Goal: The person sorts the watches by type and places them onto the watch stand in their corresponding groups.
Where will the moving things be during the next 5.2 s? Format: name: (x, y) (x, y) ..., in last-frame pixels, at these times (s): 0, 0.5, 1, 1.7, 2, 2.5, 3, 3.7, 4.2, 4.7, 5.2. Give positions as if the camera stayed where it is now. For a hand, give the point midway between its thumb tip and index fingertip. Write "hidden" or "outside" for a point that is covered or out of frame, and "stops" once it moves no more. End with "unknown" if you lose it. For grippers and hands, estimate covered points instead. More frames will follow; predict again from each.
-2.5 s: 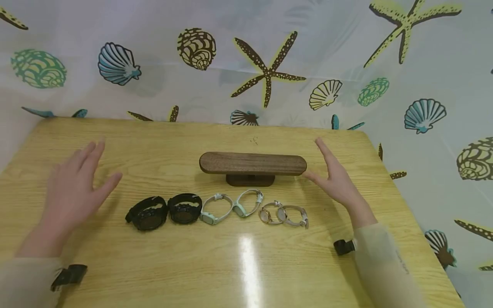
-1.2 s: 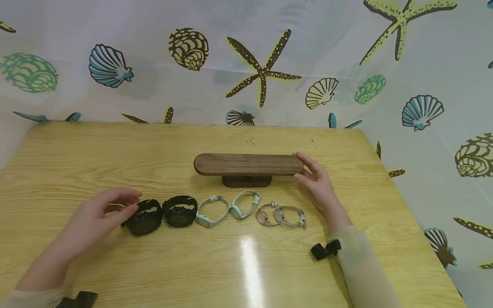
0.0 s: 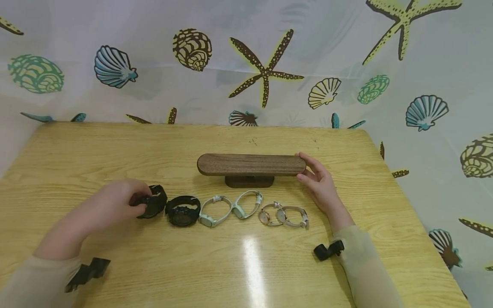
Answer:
black digital watch: (152, 202) (168, 170) (181, 165) (198, 165) (201, 164) (209, 163) (222, 163) (238, 163) stops
left hand: (149, 196) (160, 164) (170, 156) (186, 156) (190, 160) (199, 160) (210, 161) (224, 162) (228, 161) (212, 156) (174, 189)

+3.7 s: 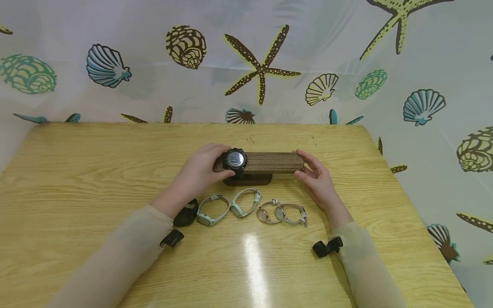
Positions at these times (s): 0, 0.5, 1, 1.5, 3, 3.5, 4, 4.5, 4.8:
black digital watch: (186, 214) (186, 214) (186, 214) (186, 214) (174, 193) (182, 164) (189, 162) (197, 162) (200, 162)
left hand: (222, 160) (225, 159) (209, 156) (171, 189) (171, 189) (172, 161) (177, 153) (185, 154) (190, 159)

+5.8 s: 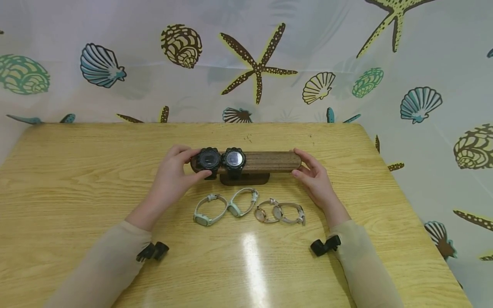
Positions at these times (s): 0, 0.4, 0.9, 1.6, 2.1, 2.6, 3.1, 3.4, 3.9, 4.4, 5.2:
silver watch with white strap: (288, 213) (288, 213) (288, 213) (288, 213) (288, 213) (288, 213) (288, 213) (281, 213) (279, 212) (288, 201) (308, 166)
left hand: (197, 161) (198, 158) (189, 155) (187, 157) stops
right hand: (276, 160) (276, 160) (276, 159) (276, 160) (282, 154) (274, 166) (263, 200) (262, 205) (261, 207) (269, 197) (286, 163)

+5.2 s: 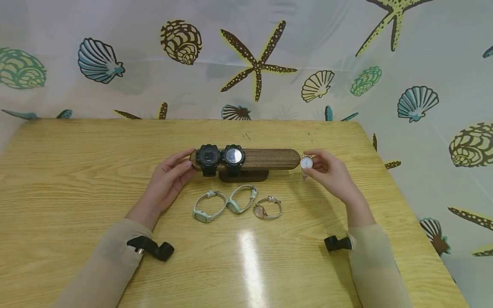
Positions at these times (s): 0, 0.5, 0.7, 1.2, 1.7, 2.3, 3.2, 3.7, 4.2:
silver watch with white strap: (307, 163) (303, 158) (300, 158) (298, 158) (296, 159) (295, 158) (284, 159) (272, 157) (261, 157)
right hand: (285, 161) (284, 156) (282, 155) (280, 156) (279, 157) (277, 157) (266, 158) (257, 158) (247, 158)

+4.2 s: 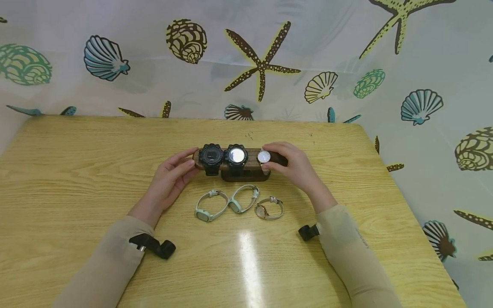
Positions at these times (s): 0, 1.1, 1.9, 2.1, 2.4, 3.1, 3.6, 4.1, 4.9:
right hand: (249, 158) (243, 159) (240, 158) (242, 159) (246, 163) (247, 204) (246, 206) (246, 205) (253, 194)

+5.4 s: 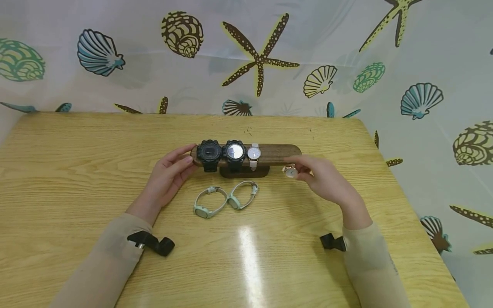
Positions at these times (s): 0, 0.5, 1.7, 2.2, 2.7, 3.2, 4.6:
rose gold watch with white strap: (290, 171) (303, 146) (294, 153) (294, 155) (290, 154) (277, 155) (265, 155)
right hand: (272, 167) (284, 145) (276, 151) (276, 154) (273, 154) (261, 153) (247, 151)

